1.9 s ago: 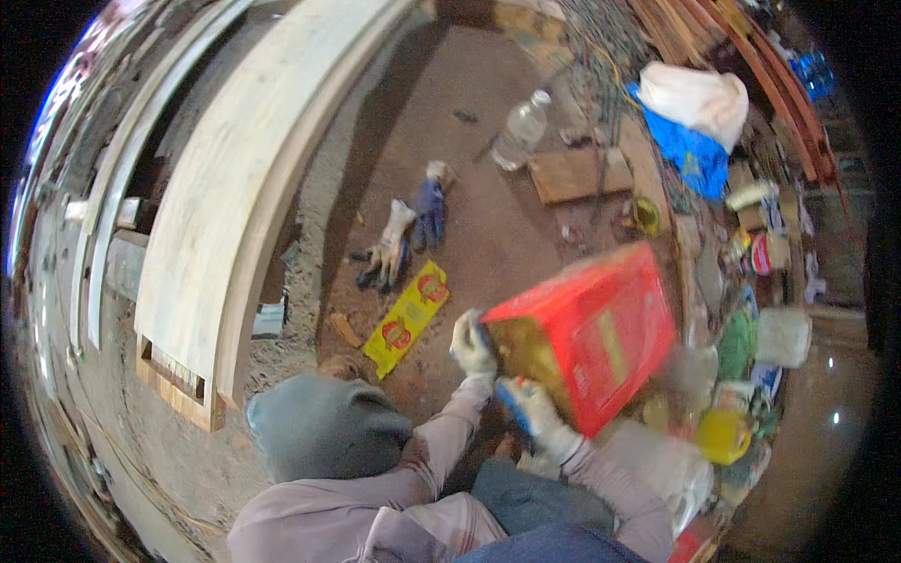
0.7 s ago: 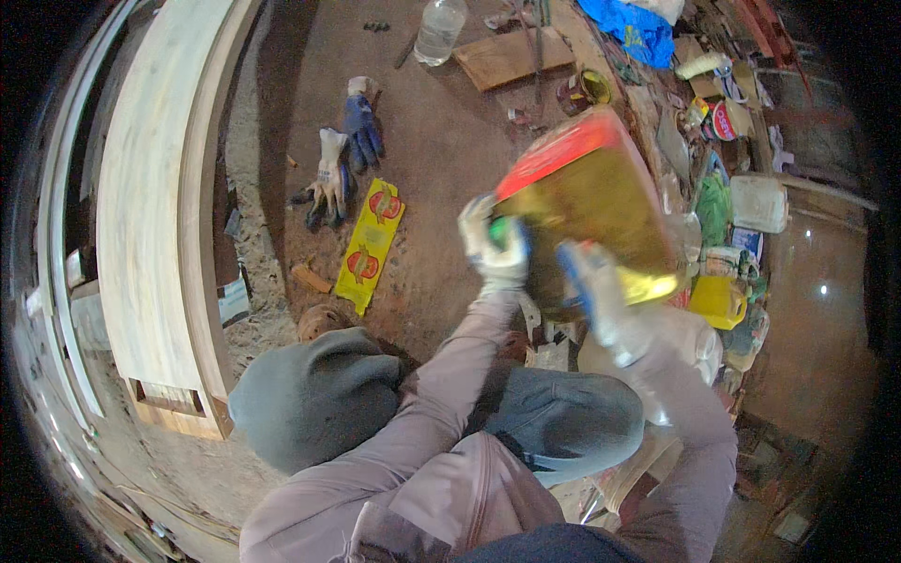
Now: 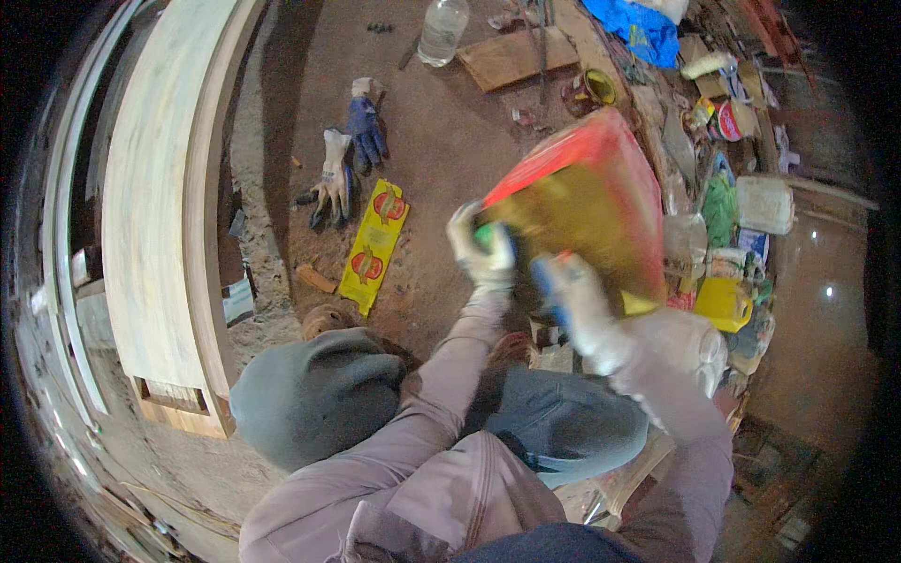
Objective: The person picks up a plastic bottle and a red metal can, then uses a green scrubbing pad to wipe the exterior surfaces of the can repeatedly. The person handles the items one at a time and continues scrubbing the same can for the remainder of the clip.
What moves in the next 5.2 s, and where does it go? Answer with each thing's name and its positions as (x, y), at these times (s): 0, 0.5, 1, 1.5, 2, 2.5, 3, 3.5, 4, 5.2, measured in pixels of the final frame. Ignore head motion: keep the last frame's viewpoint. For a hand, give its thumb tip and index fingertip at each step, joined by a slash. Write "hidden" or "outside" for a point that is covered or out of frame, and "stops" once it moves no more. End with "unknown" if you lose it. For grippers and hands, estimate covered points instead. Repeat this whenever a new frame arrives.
red and gold metal can: (580, 214) (623, 196) (610, 201) (574, 230) (559, 231) (590, 217) (608, 209) (571, 217) (556, 223) (590, 219)
left hand: (494, 222)/(474, 204) (565, 186)/(537, 169) (546, 190)/(528, 179) (486, 220)/(476, 212) (480, 247)/(460, 230) (527, 193)/(503, 174) (542, 179)/(520, 163) (477, 227)/(464, 214) (461, 224)/(450, 212) (521, 204)/(497, 187)
right hand: (540, 258)/(541, 278) (622, 204)/(620, 222) (610, 223)/(613, 230) (546, 272)/(552, 280) (508, 304)/(522, 306) (574, 235)/(584, 242) (607, 222)/(610, 234) (522, 279)/(528, 273) (496, 285)/(508, 279) (555, 259)/(568, 262)

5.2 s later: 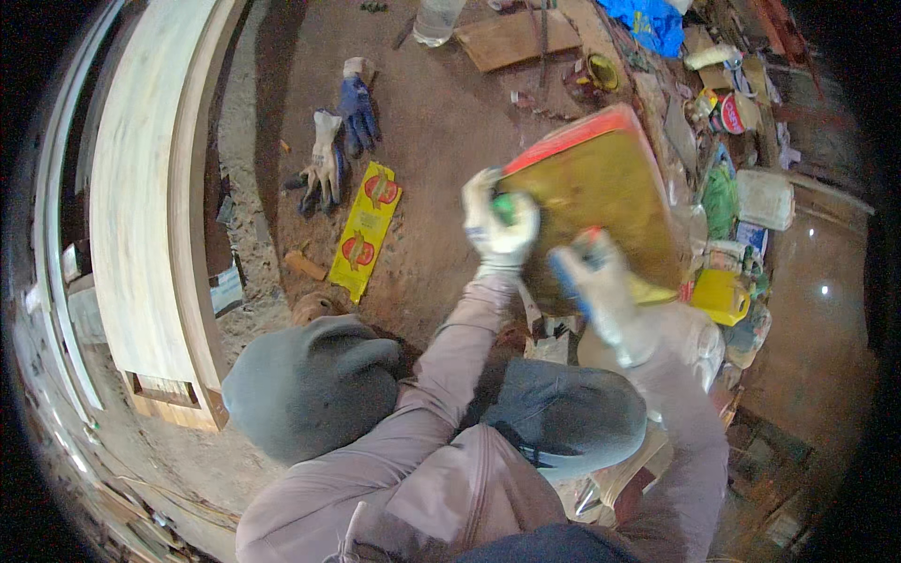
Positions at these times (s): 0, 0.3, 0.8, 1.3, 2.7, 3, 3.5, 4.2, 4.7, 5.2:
red and gold metal can: (591, 207) (575, 216) (566, 220) (647, 206) (604, 207) (581, 210) (562, 212) (570, 218) (632, 205) (645, 200)
left hand: (519, 190)/(494, 171) (486, 214)/(469, 196) (467, 222)/(454, 205) (571, 185)/(541, 155) (528, 174)/(510, 151) (482, 201)/(469, 186) (456, 203)/(449, 186) (470, 218)/(460, 197) (551, 183)/(529, 156) (566, 156)/(550, 133)
right hand: (554, 248)/(567, 252) (535, 278)/(545, 280) (494, 298)/(507, 293) (607, 219)/(615, 222) (570, 233)/(577, 239) (535, 273)/(543, 277) (485, 279)/(502, 277) (503, 291)/(519, 287) (577, 225)/(585, 234) (611, 201)/(616, 198)

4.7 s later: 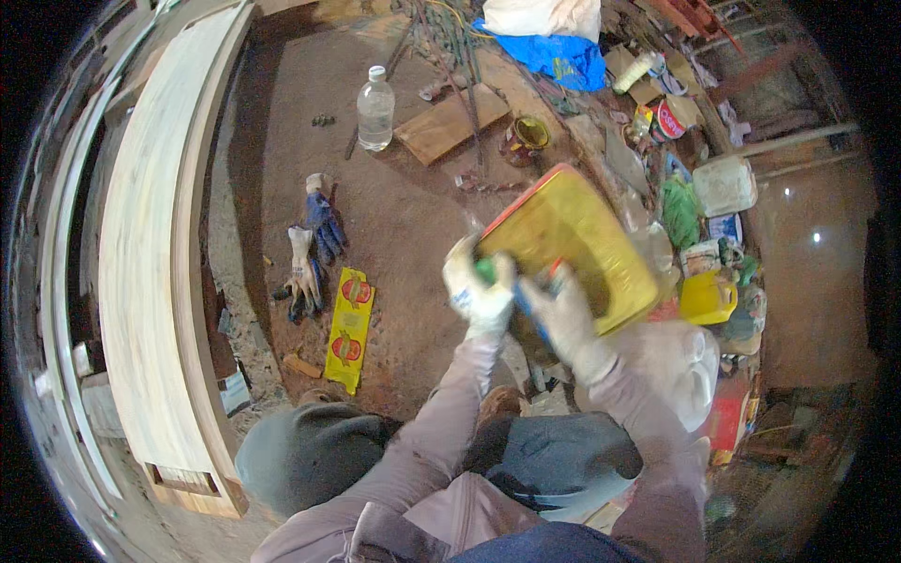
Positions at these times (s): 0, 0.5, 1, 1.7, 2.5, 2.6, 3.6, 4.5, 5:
red and gold metal can: (570, 251) (583, 242) (534, 267) (537, 272) (575, 241) (577, 241) (523, 274) (548, 248) (529, 262)
left hand: (494, 254)/(470, 236) (503, 226)/(484, 210) (431, 279)/(421, 267) (447, 280)/(437, 266) (518, 211)/(498, 196) (513, 216)/(493, 201) (428, 293)/(420, 277) (478, 226)/(460, 215) (437, 280)/(426, 267)
right hand: (522, 285)/(534, 291) (550, 254)/(558, 249) (481, 328)/(493, 334) (502, 314)/(510, 319) (573, 226)/(573, 241) (564, 233)/(567, 245) (478, 341)/(487, 329) (538, 246)/(542, 259) (489, 314)/(499, 312)

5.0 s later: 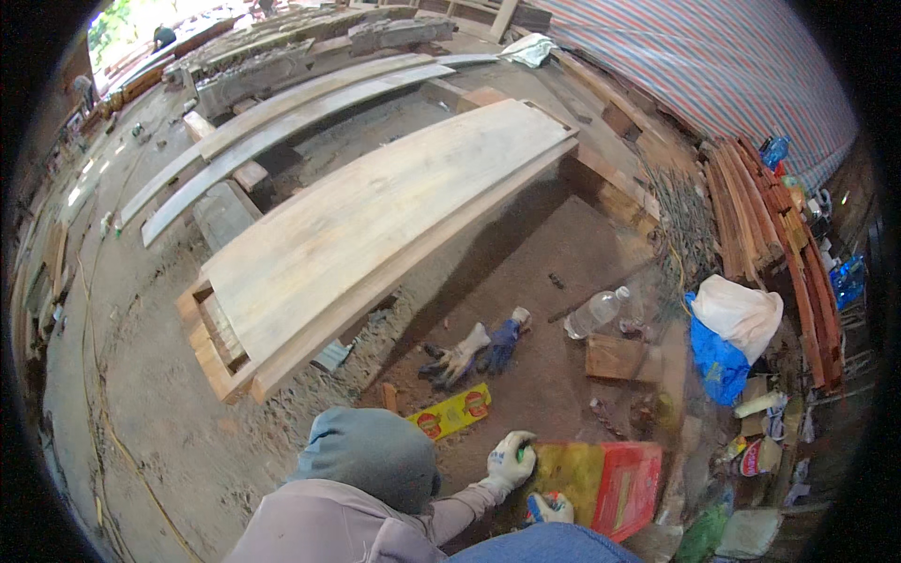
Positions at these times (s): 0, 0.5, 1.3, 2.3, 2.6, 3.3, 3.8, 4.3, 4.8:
red and gold metal can: (595, 486) (593, 488) (584, 491) (637, 499) (588, 493) (576, 491) (614, 493) (643, 495) (607, 496)
left hand: (535, 448)/(537, 434) (545, 444)/(547, 429) (516, 450)/(519, 438) (612, 454)/(610, 437) (531, 451)/(535, 440) (515, 445)/(520, 432) (581, 453)/(584, 435) (621, 453)/(621, 437) (572, 453)/(574, 438)
right hand: (538, 497)/(544, 501) (548, 490)/(554, 493) (506, 500)/(517, 503) (634, 490)/(634, 494) (527, 502)/(538, 500) (508, 500)/(517, 505) (587, 492)/(587, 502) (627, 488)/(627, 497) (585, 498)/(584, 507)

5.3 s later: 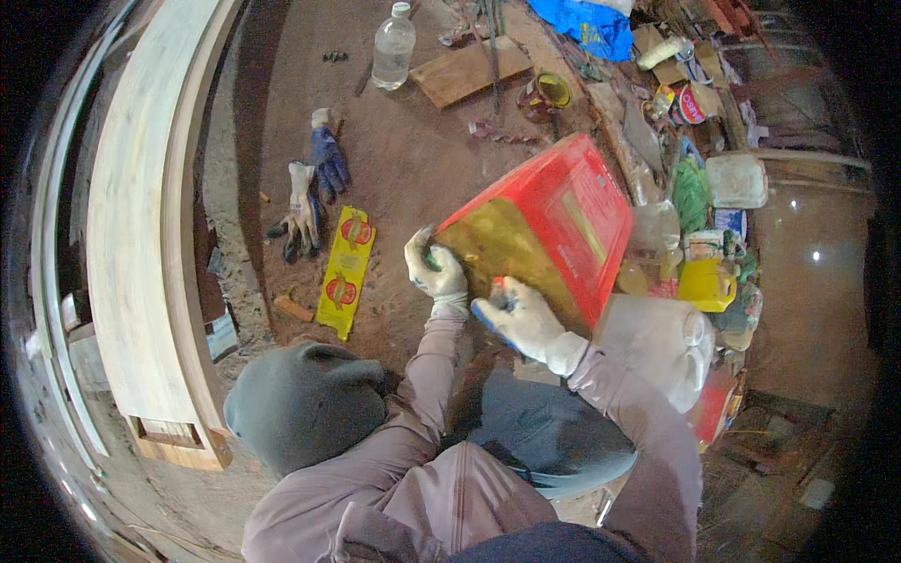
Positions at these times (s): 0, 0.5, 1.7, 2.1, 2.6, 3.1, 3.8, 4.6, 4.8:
red and gold metal can: (539, 236) (532, 237) (570, 238) (570, 230) (544, 241) (640, 234) (603, 242) (581, 229) (579, 239)
left hand: (440, 239)/(430, 223) (432, 241)/(423, 227) (488, 222)/(485, 212) (487, 209)/(475, 198) (436, 228)/(428, 221) (591, 191)/(573, 165) (555, 199)/(543, 174) (496, 215)/(486, 199) (501, 205)/(495, 189)
right hand: (483, 300)/(499, 299) (466, 308)/(482, 308) (524, 283)/(537, 279) (507, 264)/(524, 259) (464, 310)/(482, 293) (625, 212)/(621, 220) (576, 241)/(582, 246) (525, 262)/(539, 262) (535, 257)/(546, 257)

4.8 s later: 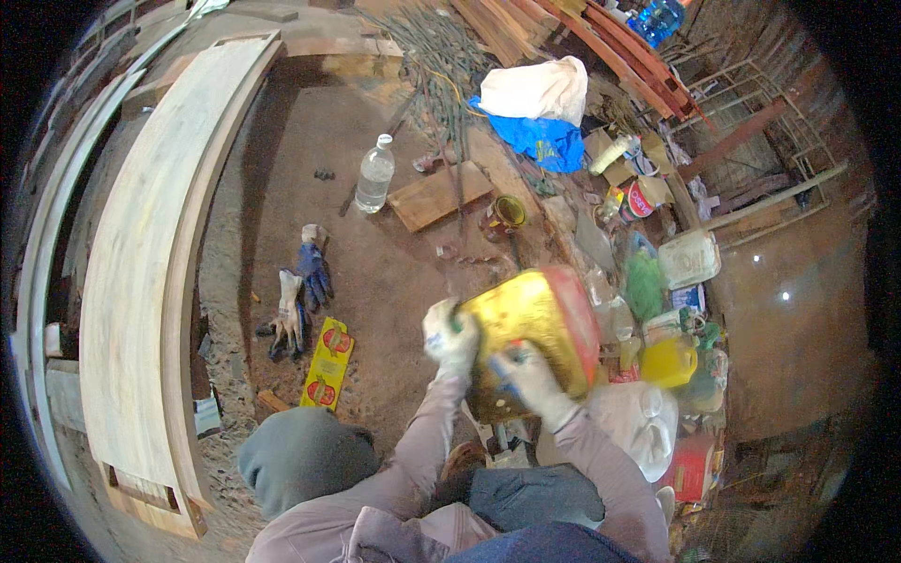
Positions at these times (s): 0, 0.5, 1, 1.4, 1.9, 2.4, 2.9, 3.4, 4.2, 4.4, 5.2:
red and gold metal can: (532, 342) (524, 330) (537, 335) (555, 334) (539, 332) (511, 332) (518, 323) (566, 322) (529, 331) (508, 340) (516, 337)
left hand: (464, 318)/(458, 305) (444, 333)/(438, 323) (468, 320)/(463, 306) (490, 298)/(488, 287) (470, 311)/(464, 299) (422, 334)/(410, 327) (445, 309)/(429, 298) (507, 285)/(493, 271) (473, 304)/(463, 293) (434, 329)/(427, 321) (469, 306)/(434, 311)
right hand: (494, 361)/(504, 361) (472, 378)/(489, 370) (491, 363)/(503, 362) (531, 335)/(534, 340) (510, 349)/(516, 355) (448, 384)/(464, 379) (469, 352)/(481, 348) (535, 321)/(539, 325) (504, 344)/(511, 344) (473, 372)/(485, 371) (512, 342)/(514, 344)

